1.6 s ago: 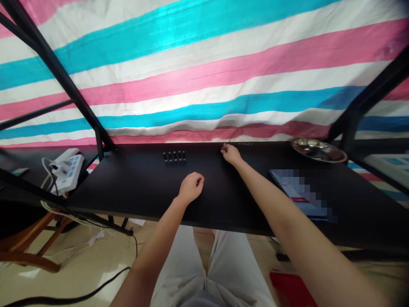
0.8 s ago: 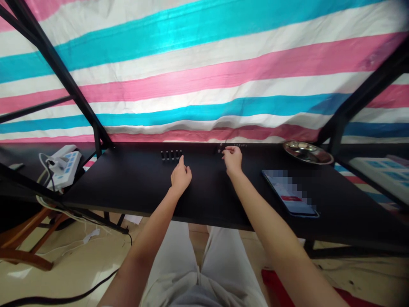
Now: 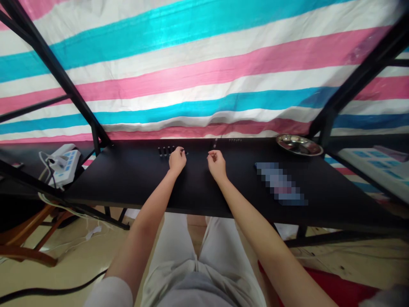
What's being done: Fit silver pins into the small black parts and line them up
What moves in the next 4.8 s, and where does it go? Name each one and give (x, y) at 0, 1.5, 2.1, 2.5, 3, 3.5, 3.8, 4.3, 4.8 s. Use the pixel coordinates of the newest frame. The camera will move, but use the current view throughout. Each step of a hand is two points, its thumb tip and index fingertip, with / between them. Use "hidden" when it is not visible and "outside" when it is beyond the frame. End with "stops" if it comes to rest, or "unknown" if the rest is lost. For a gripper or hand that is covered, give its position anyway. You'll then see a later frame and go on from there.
small black part with silver tip: (183, 153) (190, 161) (193, 161) (198, 157) (196, 164) (212, 147) (212, 146) stops
left hand: (183, 152)/(184, 150) (192, 156)/(191, 158) (188, 155)/(186, 158) (189, 157)/(187, 159) (195, 161)/(193, 161) (189, 160)/(190, 161) stops
right hand: (209, 156)/(209, 154) (200, 159)/(199, 164) (198, 165)/(197, 165) (202, 160)/(201, 160) (194, 166)/(194, 167) (210, 148)/(211, 150) stops

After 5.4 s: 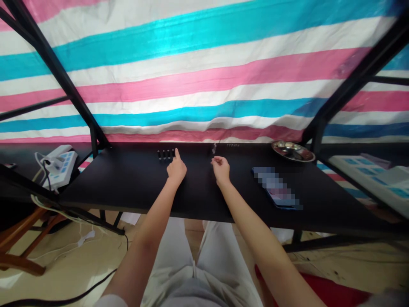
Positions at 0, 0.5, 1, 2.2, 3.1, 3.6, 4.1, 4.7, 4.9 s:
small black part with silver tip: (173, 152) (183, 156) (194, 160) (197, 168) (194, 166) (198, 165) (197, 169) (212, 153) (213, 151)
left hand: (182, 163)/(177, 150) (174, 156)/(175, 152) (190, 160)/(193, 156) (192, 165)/(192, 172) (188, 163)/(188, 172) (188, 163)/(187, 171) (197, 170)/(192, 175) (194, 169)/(192, 172) (193, 169)/(192, 172)
right hand: (212, 159)/(214, 157) (209, 163)/(209, 161) (204, 165)/(203, 162) (202, 164)/(205, 173) (201, 170)/(197, 166) (202, 170)/(199, 168) (197, 173)/(195, 174) (210, 156)/(212, 157) (209, 155)/(211, 156)

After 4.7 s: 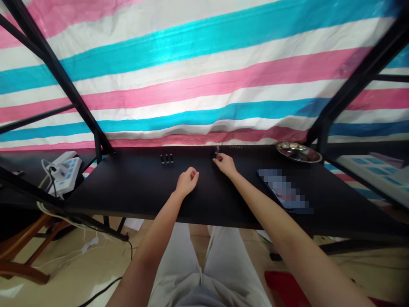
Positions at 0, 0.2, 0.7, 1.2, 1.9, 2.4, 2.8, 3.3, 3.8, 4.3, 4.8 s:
small black part with silver tip: (172, 159) (172, 159) (172, 159) (172, 159) (172, 159) (172, 159) (172, 159) (172, 159) (172, 159) (171, 150) (173, 151)
small black part with silver tip: (167, 159) (167, 159) (167, 159) (167, 159) (167, 159) (167, 159) (167, 159) (170, 164) (172, 171) (171, 186) (171, 186)
left hand: (198, 173)/(196, 176) (198, 173)/(196, 176) (197, 172)/(196, 175) (196, 172)/(195, 175) (196, 172)/(194, 175) (180, 164)/(171, 152) (176, 162)/(171, 151) (180, 165)/(179, 166) (171, 168)/(167, 157) (171, 173)/(166, 159) (170, 172)/(163, 158)
right hand: (214, 159)/(216, 160) (213, 158)/(215, 159) (212, 159)/(213, 159) (215, 158)/(217, 159) (215, 159)/(219, 158) (216, 162)/(212, 160) (211, 168)/(207, 167) (211, 168)/(207, 167) (202, 169)/(198, 167) (172, 154)/(172, 150) (174, 153)/(174, 151)

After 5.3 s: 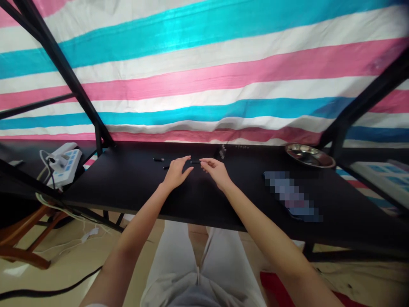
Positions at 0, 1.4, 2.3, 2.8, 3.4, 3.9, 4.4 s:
small black part with silver tip: (196, 162) (205, 169) (203, 171) (212, 164) (219, 157) (220, 157) (223, 158)
left hand: (191, 168)/(190, 158) (195, 164)/(197, 174) (199, 166)/(198, 174) stops
right hand: (201, 163)/(199, 161) (212, 165)/(210, 166) (205, 172)/(202, 171) (208, 168)/(210, 169) (216, 160)/(217, 161) (217, 161)/(217, 161) (222, 160)/(224, 161)

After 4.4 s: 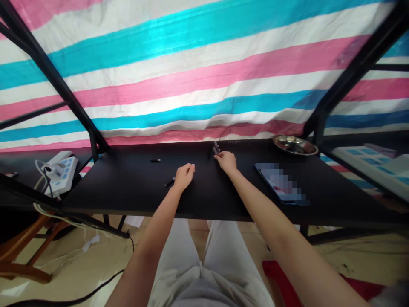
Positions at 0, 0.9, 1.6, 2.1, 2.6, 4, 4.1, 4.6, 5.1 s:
small black part with silver tip: (169, 182) (178, 172) (200, 164) (199, 161) (214, 157) (220, 158) stops
small black part with silver tip: (155, 160) (155, 160) (155, 160) (155, 160) (155, 160) (157, 160) (157, 160) (176, 161) (202, 162)
left hand: (194, 166)/(194, 174) (178, 174)/(177, 174) (199, 167)/(197, 163) (197, 164)/(193, 161) (200, 159)/(196, 158) (164, 156)/(164, 152) (158, 158)/(157, 156) (172, 160)/(174, 160) (197, 164)/(198, 160)
right hand: (215, 156)/(217, 157) (214, 155)/(213, 156) (208, 160)/(208, 168) (207, 161)/(203, 162) (215, 160)/(214, 160) (220, 161)/(221, 159) (222, 161)/(222, 161) (211, 164)/(209, 166) (206, 150)/(212, 164)

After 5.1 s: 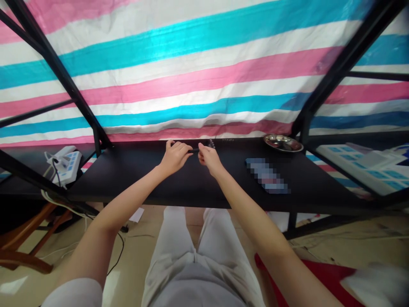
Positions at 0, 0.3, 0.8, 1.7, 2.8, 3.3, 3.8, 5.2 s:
small black part with silver tip: (194, 151) (194, 151) (194, 150) (198, 154) (214, 155) (214, 156) (215, 156) hidden
left hand: (191, 154)/(192, 151) (190, 153)/(190, 151) (191, 146)/(187, 159) (194, 150)/(194, 150) (207, 157)/(204, 157) (201, 158)/(200, 151) (203, 158)/(205, 153) (193, 158)/(193, 154)
right hand: (198, 141)/(204, 154) (197, 142)/(203, 154) (198, 143)/(203, 155) (197, 155)/(196, 154) (213, 156)/(214, 157) (213, 158)/(215, 157) (213, 158)/(215, 158) (204, 161)/(204, 163)

